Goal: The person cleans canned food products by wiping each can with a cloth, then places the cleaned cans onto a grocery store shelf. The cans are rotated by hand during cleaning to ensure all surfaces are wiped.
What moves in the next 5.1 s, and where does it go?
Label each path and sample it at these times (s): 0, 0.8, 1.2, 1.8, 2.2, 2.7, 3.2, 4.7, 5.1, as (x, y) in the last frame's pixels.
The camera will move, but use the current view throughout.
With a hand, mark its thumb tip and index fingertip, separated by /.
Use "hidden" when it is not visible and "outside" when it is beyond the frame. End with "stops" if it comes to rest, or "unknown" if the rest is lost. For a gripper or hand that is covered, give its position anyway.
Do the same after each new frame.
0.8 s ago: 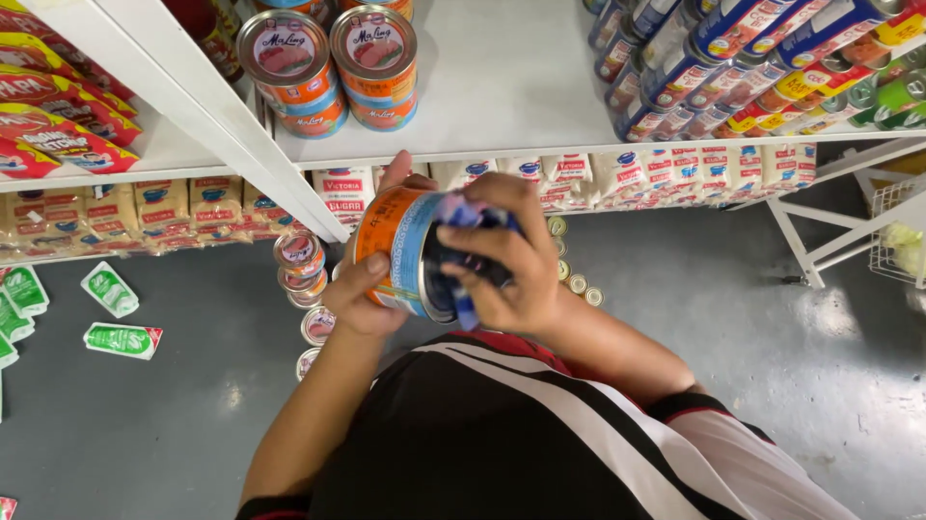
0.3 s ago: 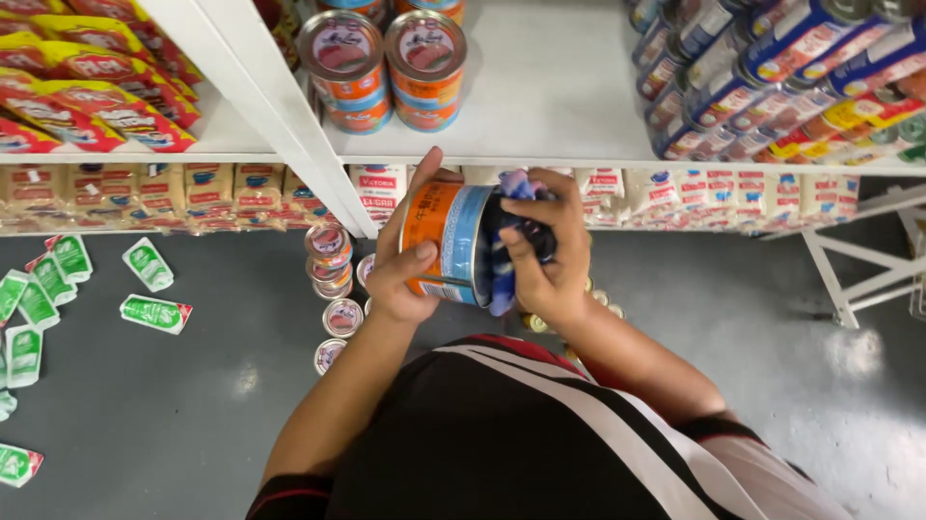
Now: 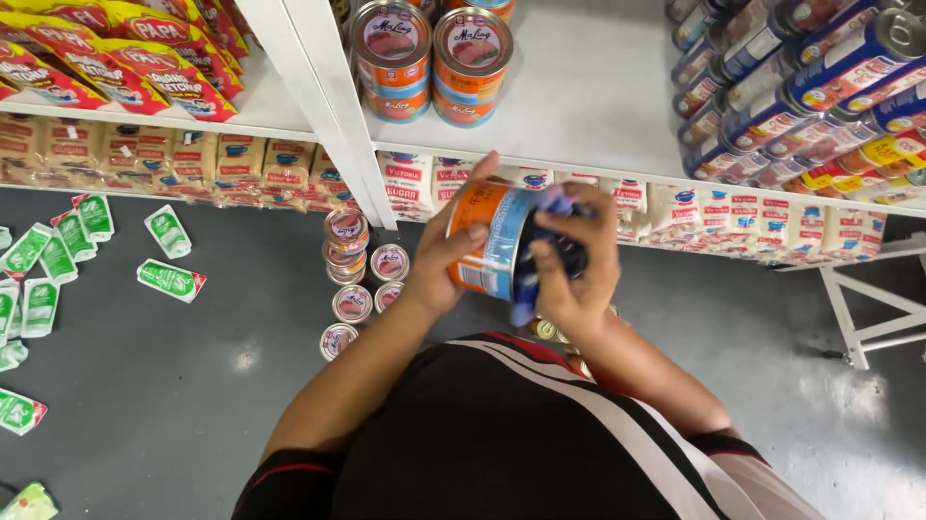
orange and blue luncheon meat can: (492, 240) (471, 216) (460, 209) (471, 230) (468, 220) (482, 251) (485, 264) (452, 237) (486, 241)
blue and black patterned cloth: (550, 248) (513, 270) (512, 275) (532, 240) (531, 263) (543, 263) (542, 274) (522, 259) (570, 238)
left hand: (476, 230)/(492, 163) (429, 197)/(472, 139) (416, 202)/(450, 130) (446, 244)/(464, 166) (464, 218)/(440, 156) (500, 291)/(477, 179) (492, 313)/(487, 199) (487, 286)/(406, 230) (467, 331)/(420, 193)
right hand: (528, 249)/(539, 224) (487, 280)/(488, 261) (491, 272)/(497, 247) (515, 247)/(523, 217) (521, 269)/(532, 241) (513, 265)/(515, 236) (515, 292)/(514, 264) (522, 200)/(494, 208) (573, 214)/(566, 174)

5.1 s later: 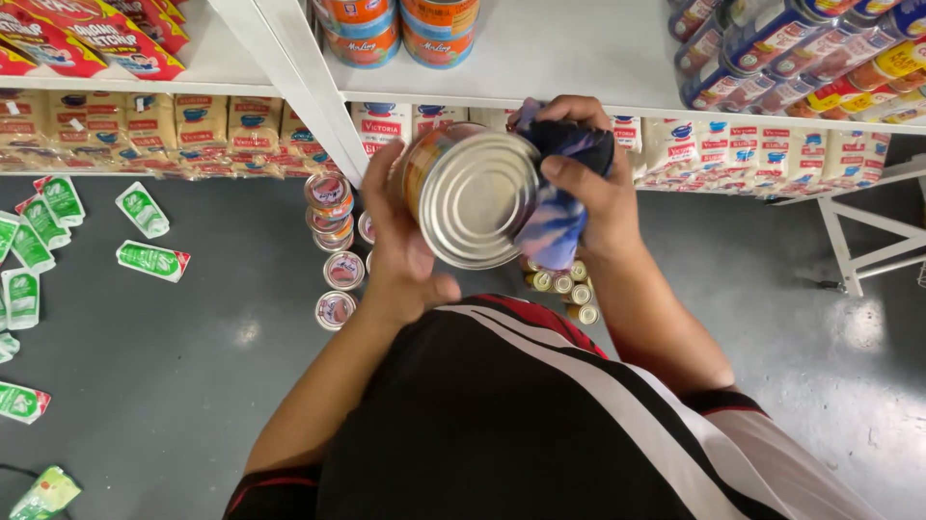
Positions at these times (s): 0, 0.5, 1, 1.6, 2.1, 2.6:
orange and blue luncheon meat can: (469, 192) (435, 169) (468, 227) (481, 245) (458, 175) (457, 162)
blue and black patterned cloth: (561, 185) (519, 195) (518, 206) (501, 203) (539, 192) (519, 178)
left hand: (453, 290)/(394, 144) (349, 177)/(396, 133) (470, 246)/(459, 165) (497, 250)/(479, 174) (375, 187)/(399, 137) (398, 188)/(455, 150)
right hand: (563, 158)/(553, 113) (512, 222)/(507, 164) (496, 247)/(493, 200) (487, 228)/(468, 198) (492, 222)/(545, 159) (484, 201)/(519, 146)

